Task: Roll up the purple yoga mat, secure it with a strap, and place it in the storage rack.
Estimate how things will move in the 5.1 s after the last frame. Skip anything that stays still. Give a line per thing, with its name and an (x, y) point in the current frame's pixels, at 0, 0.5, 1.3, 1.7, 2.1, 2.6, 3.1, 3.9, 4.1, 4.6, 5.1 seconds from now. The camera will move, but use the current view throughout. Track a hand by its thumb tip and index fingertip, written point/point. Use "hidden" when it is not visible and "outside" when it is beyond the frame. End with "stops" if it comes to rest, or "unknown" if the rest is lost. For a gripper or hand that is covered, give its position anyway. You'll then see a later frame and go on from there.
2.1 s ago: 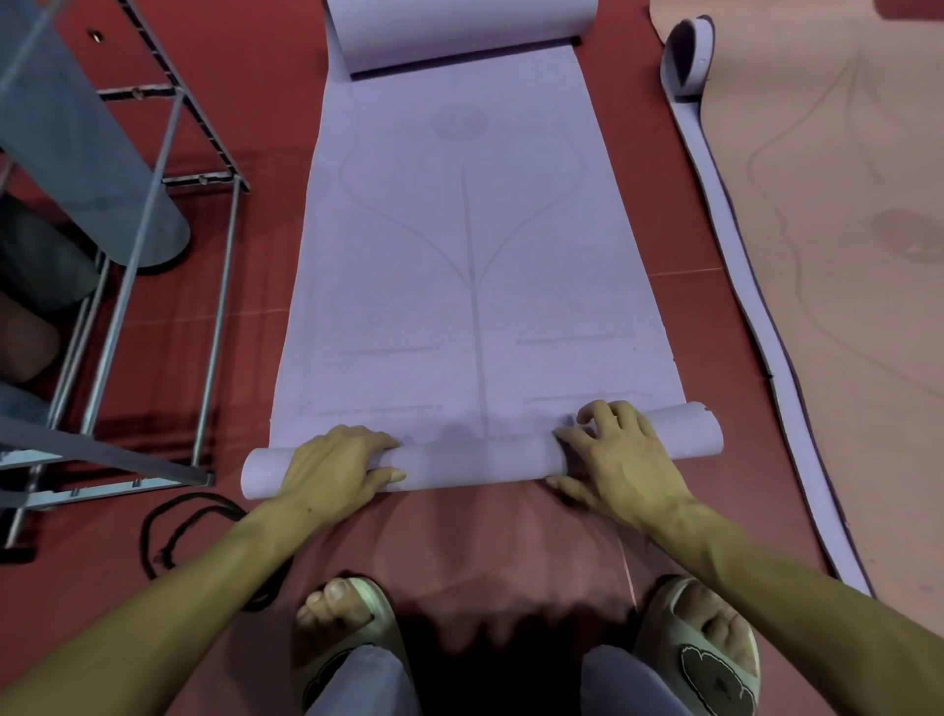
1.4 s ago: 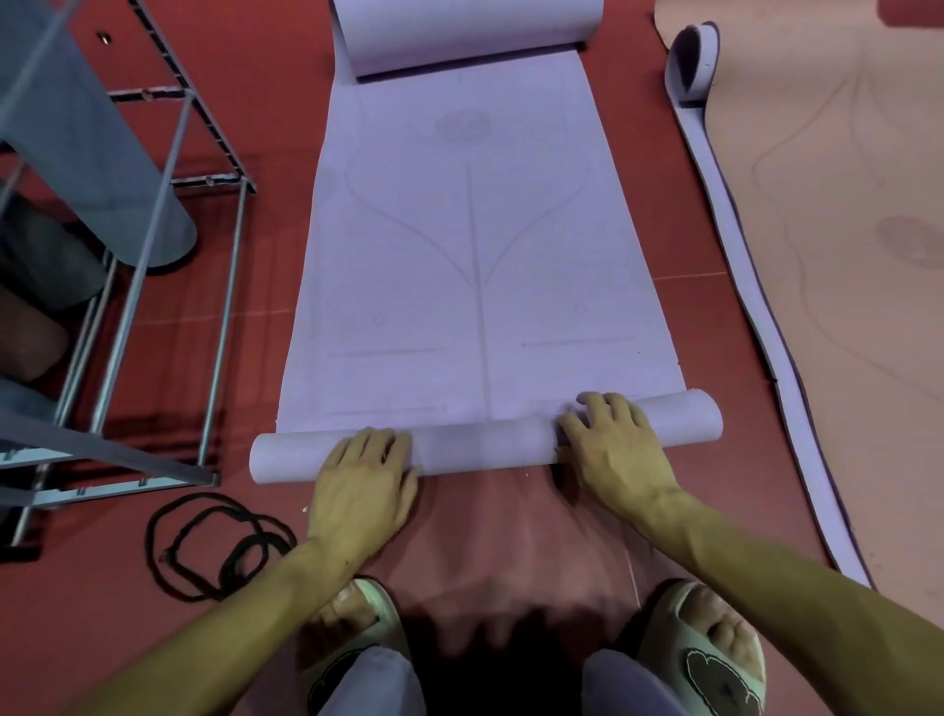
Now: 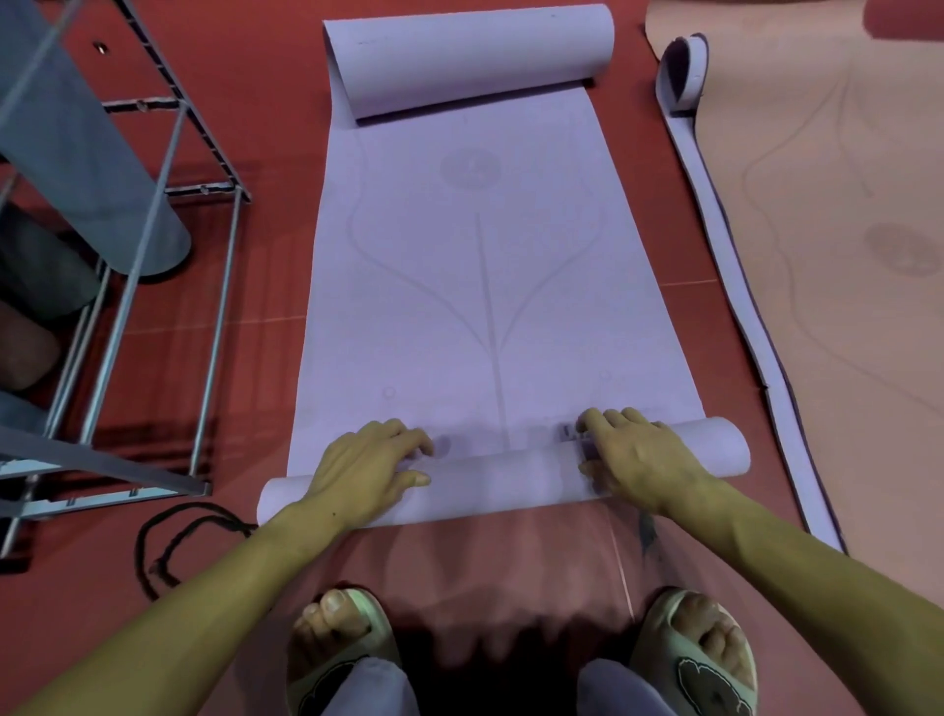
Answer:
purple yoga mat: (490, 295) (491, 291) (491, 279) (494, 275) (499, 299) (499, 306) (497, 298) (499, 285) (498, 284) (499, 284) (510, 322)
left hand: (431, 475)/(428, 450) (432, 520)/(424, 463) (437, 467)/(421, 433) (391, 490)/(410, 425) (383, 508)/(406, 465) (388, 510)/(397, 450) (413, 523)/(396, 465) (401, 518)/(391, 446) (402, 495)/(395, 435) (406, 471)/(410, 431) (410, 519)/(418, 478)
right hand: (583, 465)/(584, 432) (577, 504)/(584, 451) (589, 470)/(582, 423) (604, 458)/(603, 409) (609, 497)/(598, 439) (604, 492)/(594, 437) (613, 479)/(604, 436) (581, 478)/(597, 435) (572, 465)/(590, 424) (576, 472)/(585, 417) (579, 509)/(585, 451)

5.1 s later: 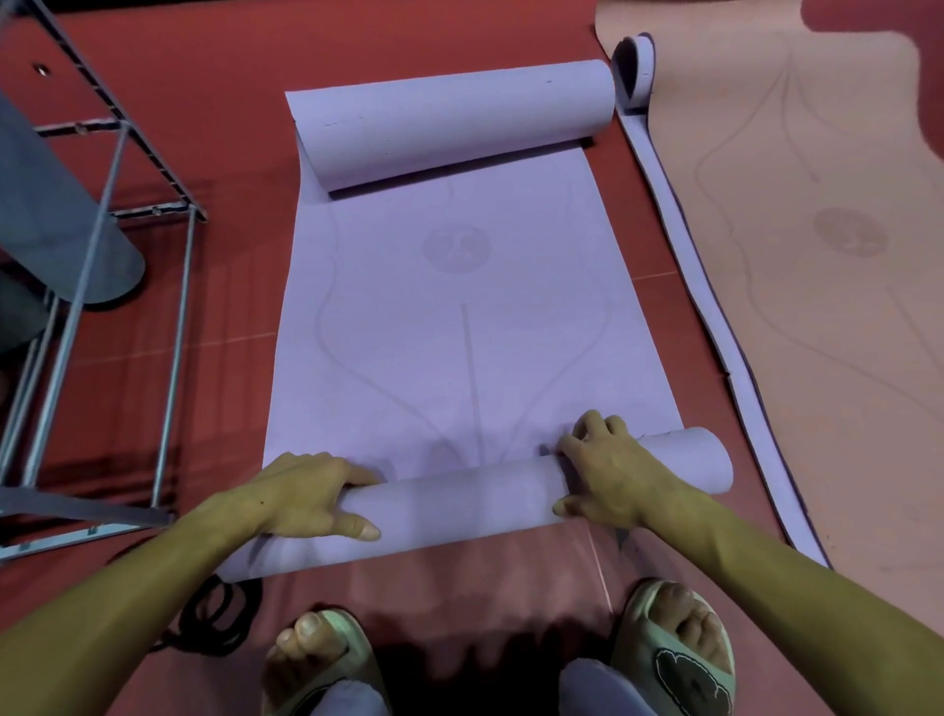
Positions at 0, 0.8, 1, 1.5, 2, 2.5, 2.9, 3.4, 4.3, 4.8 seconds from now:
purple yoga mat: (472, 328) (467, 318) (466, 311) (464, 301) (463, 293) (464, 291) (466, 296) (479, 351) (474, 323) (472, 313)
left hand: (381, 535)/(390, 492) (410, 537)/(405, 460) (409, 514)/(400, 448) (405, 464)/(394, 422) (393, 439)/(394, 416) (373, 507)/(381, 424) (386, 486)/(400, 430) (382, 543)/(412, 487) (402, 511)/(401, 437) (394, 471)/(382, 426)
right hand: (552, 509)/(556, 451) (544, 467)/(553, 423) (545, 450)/(560, 418) (539, 474)/(559, 408) (532, 442)/(555, 392) (529, 440)/(551, 390) (552, 468)/(558, 400) (561, 528)/(566, 446) (549, 435)/(568, 419) (538, 466)/(559, 388)

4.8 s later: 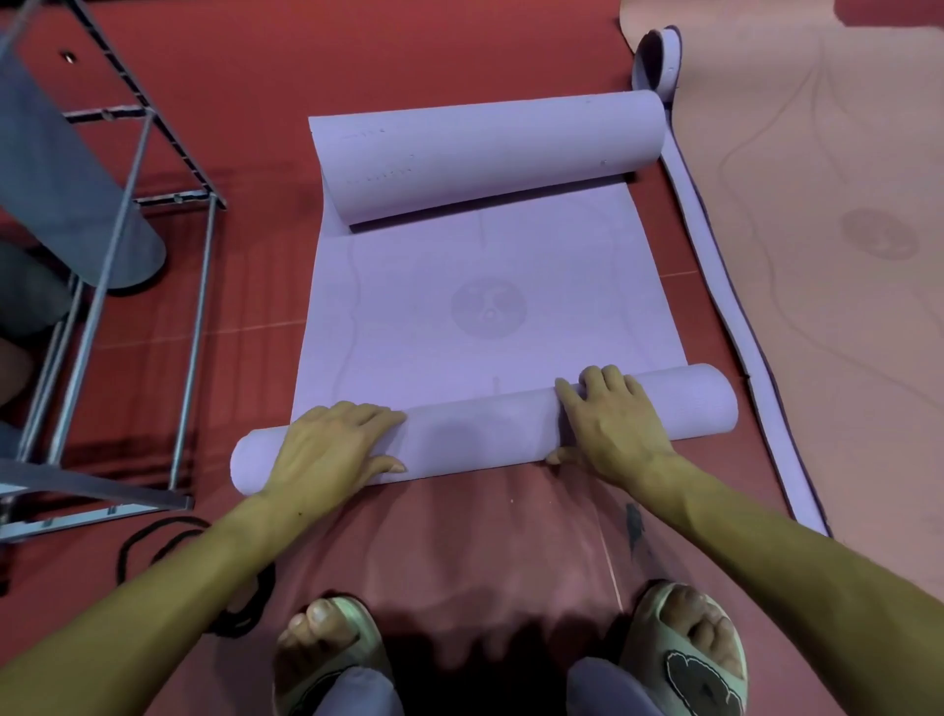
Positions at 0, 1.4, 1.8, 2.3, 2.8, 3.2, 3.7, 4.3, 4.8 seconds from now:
purple yoga mat: (488, 307) (508, 364) (505, 346) (504, 335) (503, 323) (501, 321) (503, 315) (519, 374) (517, 348)
left hand: (406, 463)/(395, 418) (406, 511)/(412, 475) (405, 477)/(405, 430) (431, 504)/(400, 424) (425, 463)/(403, 403) (410, 479)/(404, 402) (408, 452)/(403, 391) (407, 470)/(411, 426) (404, 435)/(404, 405)
right hand: (550, 463)/(573, 385) (568, 512)/(578, 435) (561, 468)/(571, 412) (559, 426)/(577, 401) (540, 441)/(563, 394) (537, 425)/(556, 379) (565, 450)/(574, 372) (581, 474)/(578, 405) (574, 414)/(569, 381)

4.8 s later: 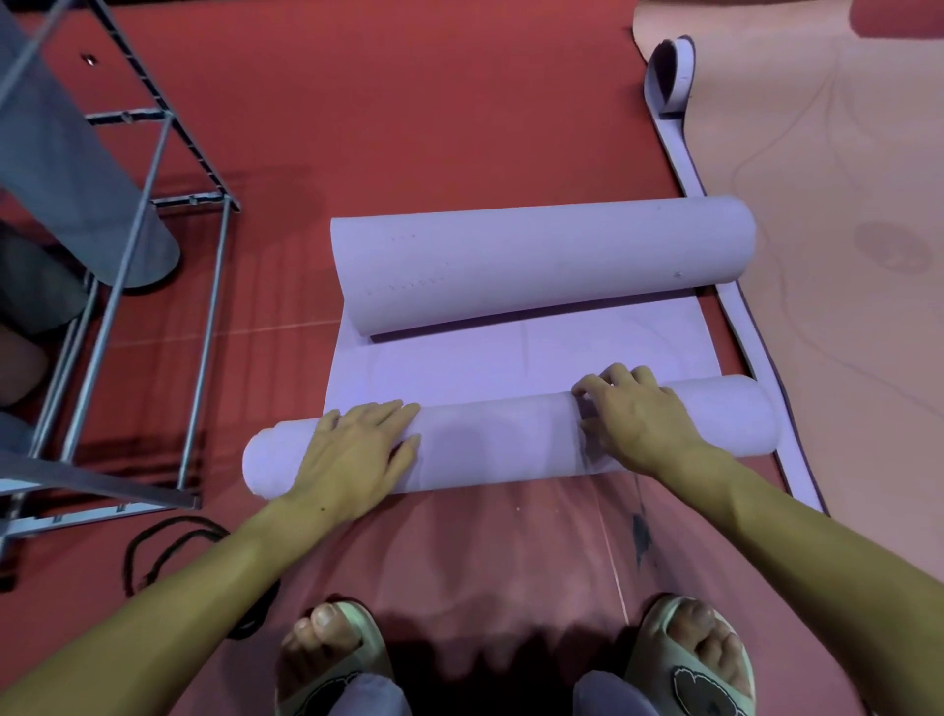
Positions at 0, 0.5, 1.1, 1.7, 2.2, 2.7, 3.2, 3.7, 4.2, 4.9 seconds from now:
purple yoga mat: (527, 354) (526, 345) (523, 333) (538, 407) (542, 416) (531, 396) (525, 363) (528, 371) (526, 373) (533, 431)
left hand: (413, 439)/(413, 409) (396, 469)/(383, 397) (407, 473)/(396, 377) (406, 517)/(416, 454) (424, 524)/(444, 437) (444, 521)/(433, 429) (442, 311)/(405, 260) (476, 462)/(460, 388) (462, 477)/(458, 394) (455, 511)/(460, 459)
right hand: (583, 422)/(578, 388) (576, 433)/(579, 380) (568, 449)/(583, 363) (587, 500)/(580, 423) (586, 488)/(574, 421) (581, 456)/(579, 410) (571, 423)/(579, 392) (567, 383)/(573, 374) (566, 480)/(572, 380) (583, 511)/(575, 430)

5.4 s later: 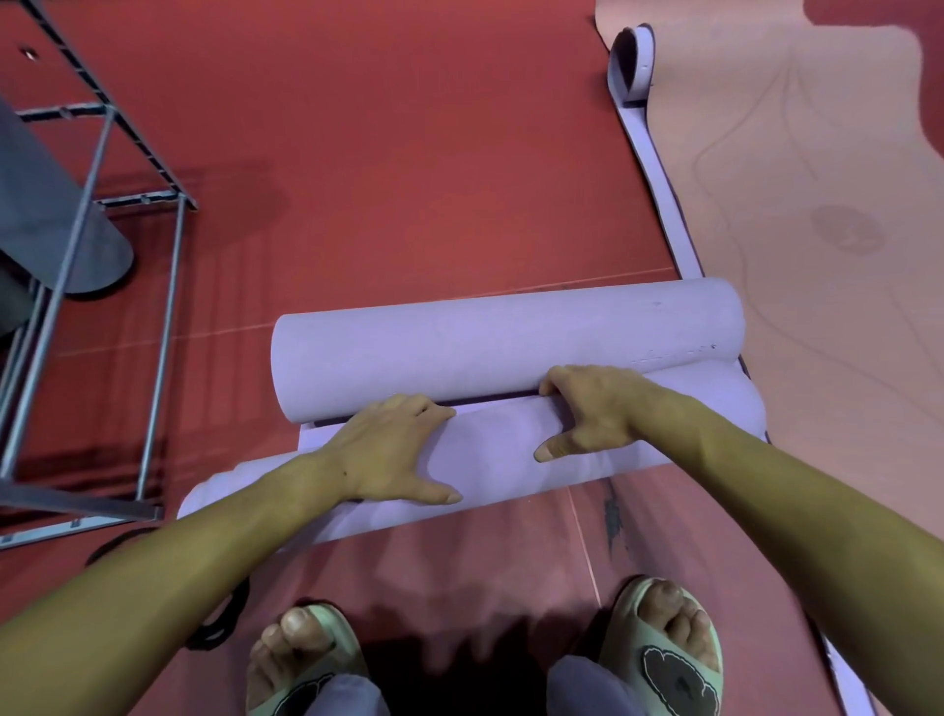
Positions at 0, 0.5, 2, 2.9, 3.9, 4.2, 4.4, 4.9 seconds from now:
purple yoga mat: (494, 410) (490, 393) (507, 431) (489, 407) (489, 379) (503, 451) (496, 447) (484, 427)
left hand: (457, 494)/(452, 413) (454, 481)/(450, 404) (436, 498)/(453, 441) (458, 475)/(439, 409) (439, 458)/(436, 372) (422, 506)/(440, 439) (425, 500)/(444, 430) (437, 458)/(446, 399)
right hand: (537, 459)/(550, 399) (522, 410)/(542, 374) (552, 487)/(551, 424) (534, 450)/(533, 379) (555, 444)/(544, 340) (573, 493)/(552, 419) (566, 484)/(543, 423) (552, 434)/(551, 383)

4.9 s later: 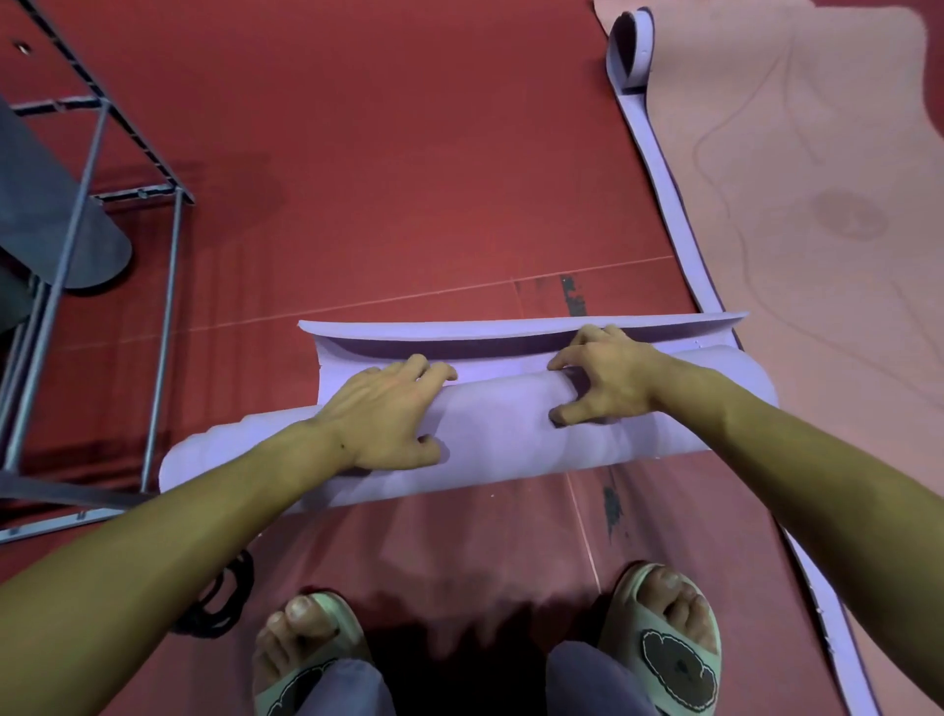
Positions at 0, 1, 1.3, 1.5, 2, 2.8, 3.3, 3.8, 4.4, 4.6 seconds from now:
purple yoga mat: (484, 416) (476, 393) (475, 385) (477, 381) (483, 363) (523, 276) outside hidden (244, 123) hidden
left hand: (437, 447)/(446, 389) (455, 435)/(437, 369) (464, 430)/(434, 356) (468, 432)/(452, 342) (503, 397)/(479, 298) (503, 334)/(468, 241) (472, 314)/(340, 89) unknown
right hand: (552, 423)/(551, 372) (550, 351)/(558, 344) (530, 432)/(557, 335) (536, 429)/(552, 330) (530, 375)/(553, 301) (585, 260)/(689, 219) outside unknown

